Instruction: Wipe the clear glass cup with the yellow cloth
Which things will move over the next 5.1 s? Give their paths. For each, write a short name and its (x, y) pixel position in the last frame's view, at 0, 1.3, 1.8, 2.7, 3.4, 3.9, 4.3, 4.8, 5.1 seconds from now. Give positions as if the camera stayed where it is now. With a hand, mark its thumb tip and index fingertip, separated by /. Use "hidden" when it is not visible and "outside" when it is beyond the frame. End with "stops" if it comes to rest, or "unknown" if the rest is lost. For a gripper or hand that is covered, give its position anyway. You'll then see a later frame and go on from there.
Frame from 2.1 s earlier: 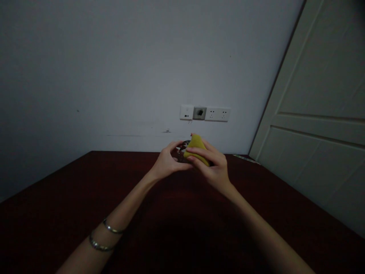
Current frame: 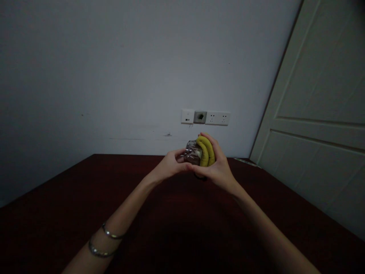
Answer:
yellow cloth: (206, 152) (202, 150) (197, 152) (202, 154) (201, 155) (199, 152) (198, 153) (201, 153) (201, 152)
left hand: (195, 167)/(198, 153) (198, 176)/(192, 142) (192, 171)/(189, 141) (198, 178)/(194, 147) (198, 172)/(192, 148) (197, 169)/(191, 149) (195, 167)/(189, 149) (198, 167)/(196, 149) (199, 169)/(196, 151)
right hand: (190, 166)/(201, 134) (200, 156)/(195, 147) (193, 159)/(189, 151) (198, 156)/(192, 147) (197, 155)/(192, 146) (195, 158)/(189, 149) (193, 157)/(188, 148) (197, 155)/(195, 144) (197, 156)/(195, 145)

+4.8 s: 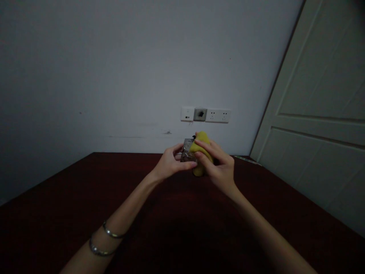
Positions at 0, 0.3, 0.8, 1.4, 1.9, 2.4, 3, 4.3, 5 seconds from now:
clear glass cup: (188, 151) (187, 152) (188, 151) (194, 153) (186, 155) (187, 158) (186, 159) (188, 156) (187, 156)
left hand: (198, 166)/(196, 147) (199, 167)/(196, 149) (197, 161)/(196, 151) (195, 179)/(190, 141) (196, 172)/(189, 143) (196, 172)/(193, 142) (194, 172)/(191, 144) (197, 170)/(192, 148) (197, 170)/(195, 148)
right hand: (197, 153)/(195, 142) (197, 154)/(194, 143) (198, 161)/(201, 134) (190, 160)/(202, 135) (195, 154)/(192, 142) (196, 152)/(191, 144) (191, 155)/(187, 146) (193, 152)/(189, 145) (195, 154)/(192, 144)

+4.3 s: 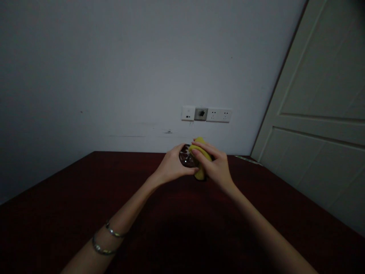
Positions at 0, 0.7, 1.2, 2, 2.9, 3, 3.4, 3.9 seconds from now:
left hand: (197, 170)/(193, 148) (197, 170)/(196, 148) (198, 169)/(195, 150) (199, 170)/(195, 152) (196, 160)/(194, 154) (196, 160)/(194, 157) (192, 183)/(187, 139) (196, 175)/(190, 143)
right hand: (193, 153)/(190, 145) (195, 154)/(192, 144) (194, 156)/(191, 147) (197, 153)/(191, 145) (186, 173)/(193, 137) (186, 171)/(193, 138) (192, 160)/(197, 139) (199, 153)/(195, 138)

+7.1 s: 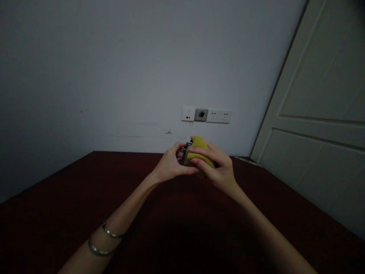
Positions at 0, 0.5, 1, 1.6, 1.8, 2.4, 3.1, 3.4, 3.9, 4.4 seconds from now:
clear glass cup: (185, 155) (188, 153) (187, 153) (184, 152) (185, 153) (190, 154) (188, 156) (187, 157) (191, 162) (191, 161)
left hand: (199, 172)/(192, 150) (200, 165)/(194, 150) (199, 166)/(188, 148) (196, 166)/(187, 145) (198, 166)/(187, 146) (199, 162)/(195, 151) (194, 180)/(188, 139) (196, 176)/(191, 147) (200, 184)/(196, 149) (202, 182)/(196, 149)
right hand: (194, 159)/(189, 150) (197, 155)/(194, 145) (197, 154)/(193, 146) (189, 158)/(187, 150) (193, 154)/(191, 146) (192, 173)/(199, 136) (190, 161)/(196, 135) (195, 156)/(191, 140) (198, 150)/(192, 146) (197, 148)/(191, 144)

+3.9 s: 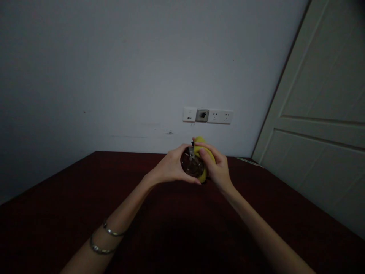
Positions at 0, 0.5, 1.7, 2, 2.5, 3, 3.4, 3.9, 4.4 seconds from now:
clear glass cup: (192, 162) (192, 161) (190, 159) (194, 161) (193, 156) (189, 154) (190, 155) (190, 157) (191, 160)
left hand: (201, 184)/(197, 149) (203, 182)/(197, 150) (198, 175)/(192, 154) (204, 182)/(196, 152) (205, 174)/(200, 153) (202, 173)/(196, 149) (200, 170)/(195, 148) (201, 173)/(193, 152) (202, 178)/(194, 152)
right hand: (199, 151)/(194, 146) (198, 149)/(192, 145) (193, 158)/(188, 151) (200, 151)/(196, 143) (204, 158)/(200, 148) (200, 161)/(196, 154) (200, 153)/(195, 145) stops

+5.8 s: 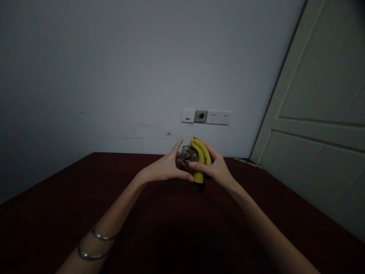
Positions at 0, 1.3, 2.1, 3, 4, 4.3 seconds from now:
yellow cloth: (201, 158) (200, 159) (193, 157) (200, 156) (201, 158) (199, 158)
left hand: (194, 180)/(187, 141) (198, 176)/(190, 145) (194, 178)/(191, 147) (200, 174)/(194, 151) (199, 162)/(198, 156) (197, 159)/(198, 161)
right hand: (189, 165)/(193, 138) (196, 150)/(193, 144) (187, 161)/(181, 154) (193, 153)/(189, 147) (195, 170)/(196, 138) (185, 174)/(192, 141)

